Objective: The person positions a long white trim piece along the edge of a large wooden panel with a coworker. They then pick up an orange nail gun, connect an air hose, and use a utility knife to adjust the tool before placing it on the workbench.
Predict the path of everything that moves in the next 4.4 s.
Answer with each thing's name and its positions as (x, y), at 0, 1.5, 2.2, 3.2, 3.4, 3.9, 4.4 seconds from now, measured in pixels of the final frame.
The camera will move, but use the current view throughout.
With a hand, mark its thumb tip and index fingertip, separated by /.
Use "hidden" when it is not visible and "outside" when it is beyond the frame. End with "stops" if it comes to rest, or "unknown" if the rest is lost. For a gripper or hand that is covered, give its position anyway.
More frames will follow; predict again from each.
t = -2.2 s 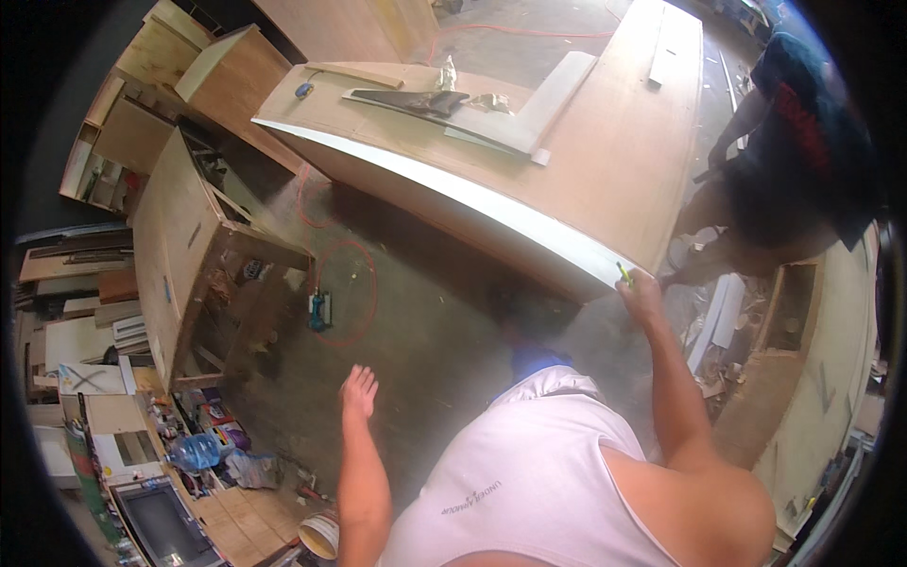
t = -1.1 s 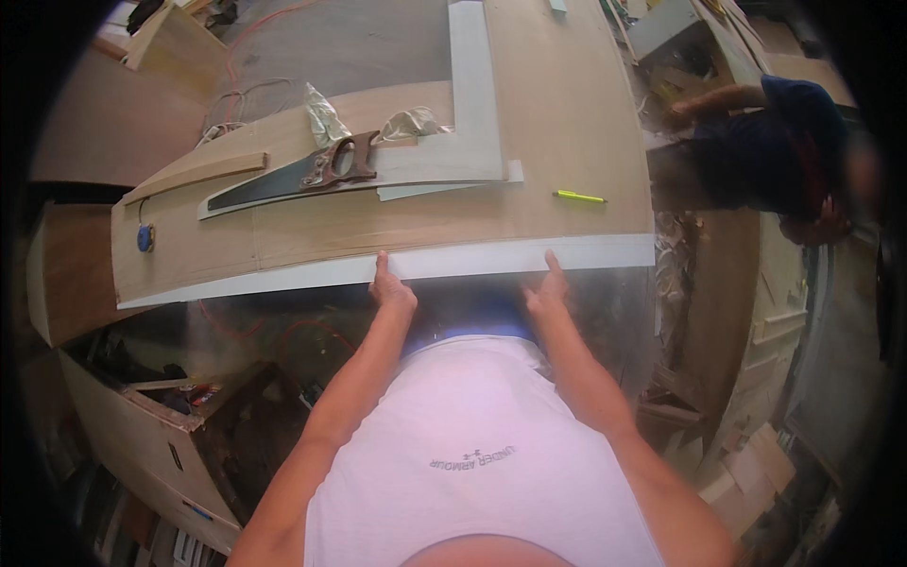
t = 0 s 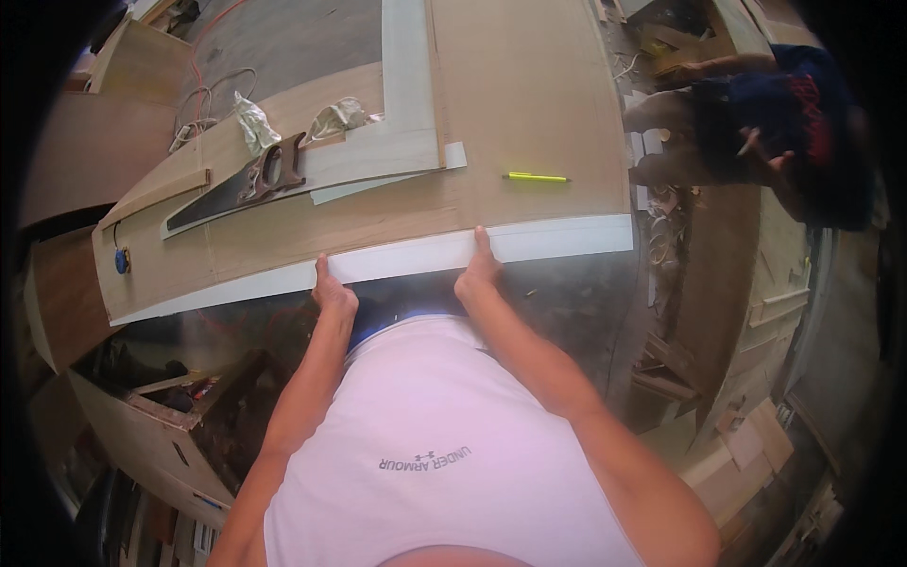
long white trim strip: (374, 262) (394, 259) (331, 266) (297, 270) (291, 272) (287, 271) (295, 273)
left hand: (320, 253)/(326, 257) (317, 253)/(322, 257) (327, 248)/(335, 262) (242, 277)/(260, 277) (225, 277)/(240, 282) (225, 279)/(241, 281) (213, 280)/(222, 285)
right hand: (478, 228)/(476, 246) (615, 211)/(621, 203) (462, 253)/(451, 215) (468, 266)/(446, 218) (469, 265)/(445, 215) (472, 266)/(452, 216) (431, 278)/(431, 230)

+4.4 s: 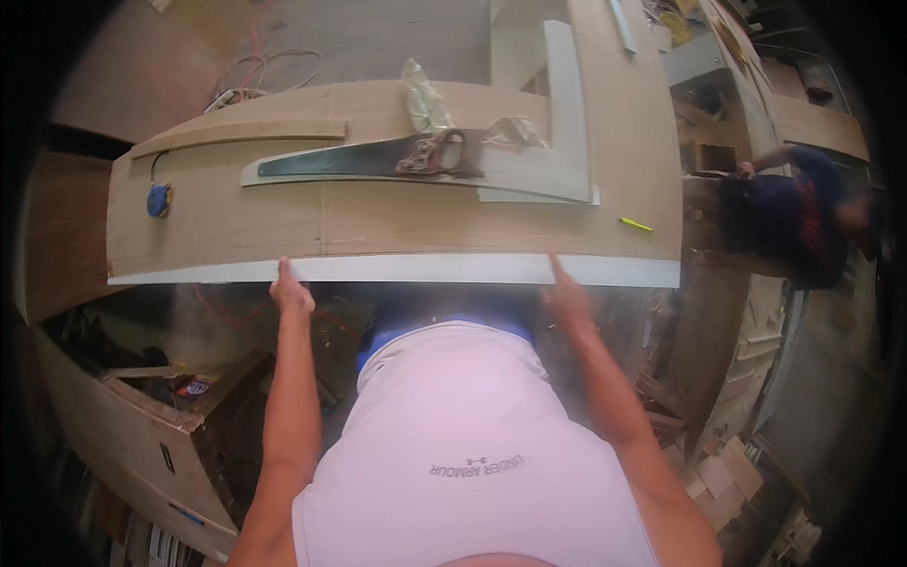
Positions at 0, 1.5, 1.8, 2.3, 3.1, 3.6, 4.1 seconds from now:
long white trim strip: (397, 268) (415, 261) (375, 258) (377, 255) (477, 232) (477, 232) hidden
left hand: (281, 256)/(288, 264) (275, 249)/(283, 255) (282, 251)/(286, 261) (290, 245)/(293, 254) (364, 270)/(371, 280) (575, 363)/(563, 357) (586, 406)/(583, 398)
right hand: (545, 292)/(556, 251) (533, 262)/(526, 266) (492, 285)/(494, 294) (492, 284)/(494, 289) (519, 422)/(514, 428) (501, 475)/(490, 477) (484, 493)/(482, 489)

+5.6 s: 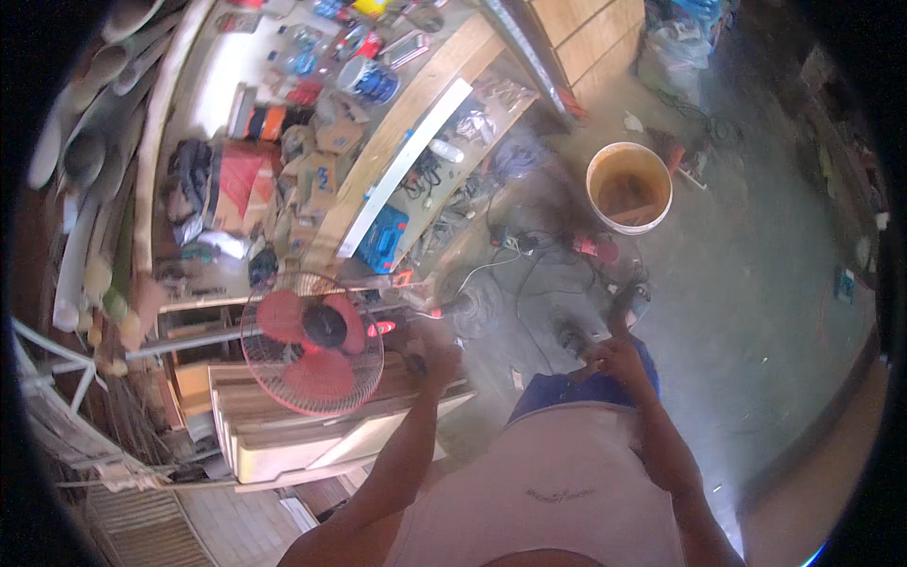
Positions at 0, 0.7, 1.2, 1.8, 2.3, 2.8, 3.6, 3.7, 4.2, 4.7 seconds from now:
orange nail gun: hidden hidden (361, 179) (357, 186) (396, 203) (458, 232) (733, 364) (769, 388) (847, 426) hidden
left hand: (459, 359)/(463, 352) (408, 210)/(400, 204) (367, 190)/(363, 189) (366, 198)/(358, 196) (368, 202)/(358, 201) (450, 253)/(442, 239) (691, 338)/(724, 303) (734, 365)/(767, 315) (835, 386)/(859, 342) unknown
right hand: (597, 347)/(595, 352) (541, 340)/(538, 346) (538, 355)/(536, 362) (534, 360)/(532, 367) (547, 360)/(544, 367) (531, 348)/(528, 347) (722, 356)/(720, 348) (762, 379)/(760, 374) (840, 416)/(838, 416) unknown

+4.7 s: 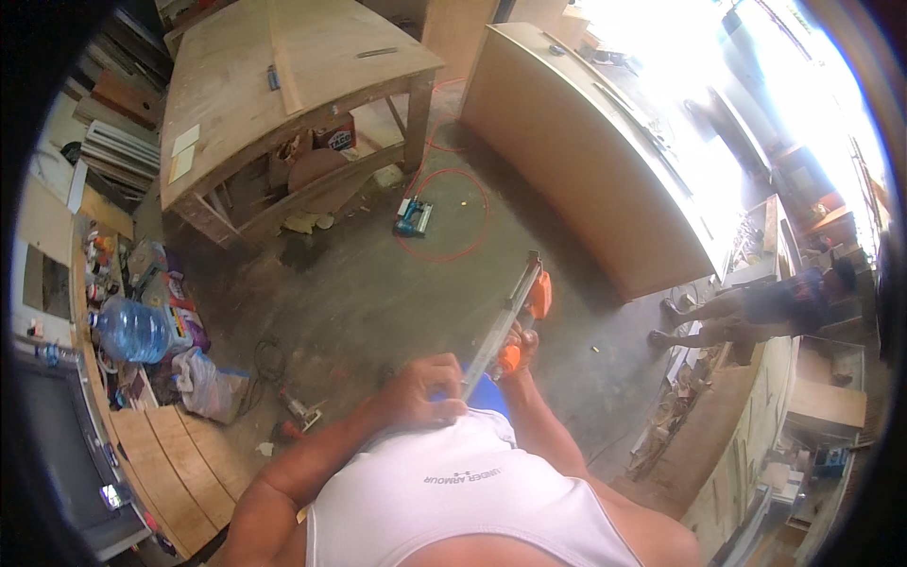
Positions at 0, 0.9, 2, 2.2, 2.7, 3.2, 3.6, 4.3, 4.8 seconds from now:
orange nail gun: (522, 319) (505, 120) (395, 60) (354, 64) (328, 66) hidden hidden (338, 68) (351, 62)
blue nail gun: (412, 217) (412, 217) (412, 217) (412, 217) (412, 217) (412, 217) (424, 212) (423, 212) (462, 161)
orange air hose: (488, 213) (488, 213) (488, 213) (488, 213) (488, 213) (499, 212) (510, 216) (495, 250) (407, 221)
left hand: (464, 412)/(454, 401) (466, 115)/(465, 126) (372, 85)/(368, 91) (338, 88)/(337, 93) (310, 80)/(309, 87) (303, 69)/(297, 83) (299, 69)/(292, 82) (320, 74)/(320, 79) (338, 73)/(328, 86)
right hand: (526, 336)/(520, 338) (502, 148)/(499, 149) (411, 86)/(402, 99) (422, 141)/(422, 151) (434, 215)/(436, 216) (419, 222)/(420, 221) (451, 230)/(449, 226) (429, 235)/(430, 238) (481, 195)/(487, 208)

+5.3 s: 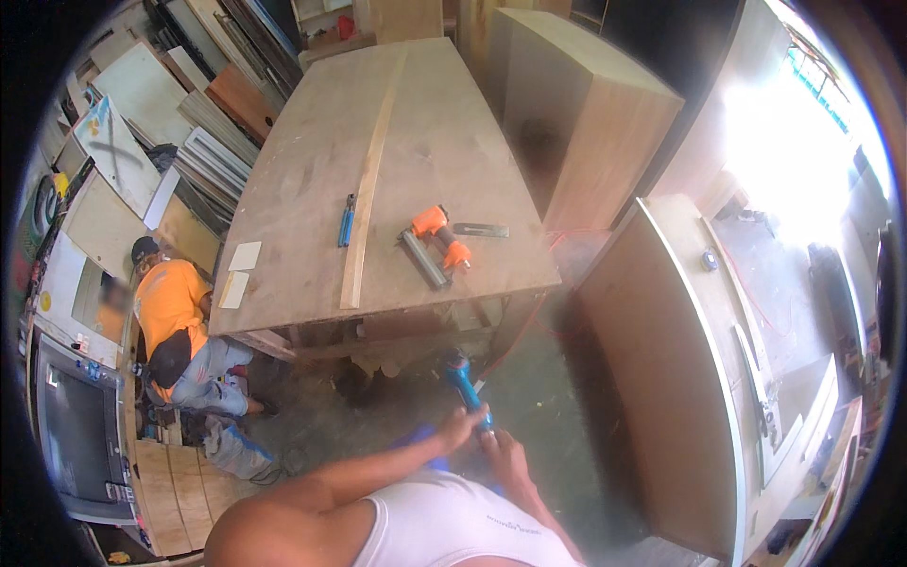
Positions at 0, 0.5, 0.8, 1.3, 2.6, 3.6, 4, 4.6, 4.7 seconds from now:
orange nail gun: (442, 238) (442, 238) (442, 238) (442, 238) (508, 274) (615, 335) (641, 345) (644, 357) (647, 358)
blue nail gun: (469, 394) (414, 296) (368, 216) (404, 180) (415, 194) stops
orange air hose: (517, 340) (481, 330) (457, 363) hidden (540, 316) (627, 367) (641, 356) stops
left hand: (481, 403)/(481, 420) (434, 321)/(434, 345) (386, 231)/(387, 254) (414, 197)/(401, 202) (504, 257)/(500, 243) (622, 315)/(623, 305) (648, 321)/(646, 306) (650, 331)/(650, 319) (654, 333)/(653, 323)
right hand: (487, 435)/(491, 444) (442, 355)/(445, 364) (465, 348)/(467, 358) (532, 370)/(538, 370) (528, 341)/(528, 354) (599, 391)/(588, 401) (631, 413)/(633, 412) (624, 420)/(624, 423) (623, 419)/(622, 423)

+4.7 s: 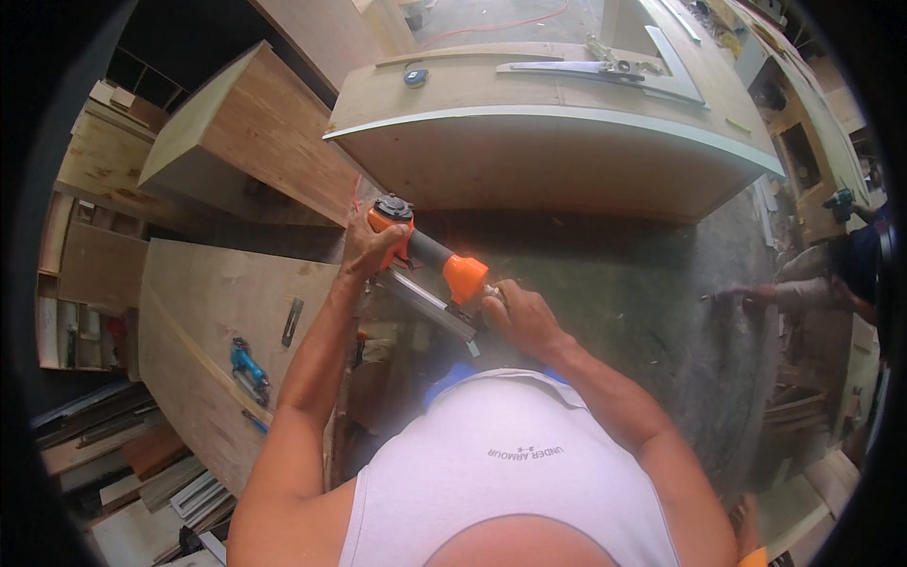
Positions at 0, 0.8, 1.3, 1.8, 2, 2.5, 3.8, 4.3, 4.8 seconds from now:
orange nail gun: (427, 249) (420, 256) (436, 238) (425, 246) (414, 250) (407, 246) (406, 224) (408, 210) (405, 180)
orange air hose: (448, 230) (434, 210) (460, 222) (485, 235) (482, 232) hidden (507, 355) (354, 256) (345, 244)
left hand: (403, 229)/(399, 218) (400, 234)/(393, 217) (413, 217)/(398, 182) (456, 250)/(462, 262) (437, 253)/(442, 262) (437, 244)/(437, 251) (432, 229)/(435, 243) (437, 212)/(437, 225) (434, 189)/(433, 201)
right hand: (487, 302)/(497, 297) (485, 299)/(489, 299) (476, 288)/(486, 272) (463, 300)/(472, 273) (456, 302)/(458, 274) (464, 303)/(474, 289) (452, 272)/(456, 278) (457, 270)/(464, 256) (445, 251)/(455, 255)

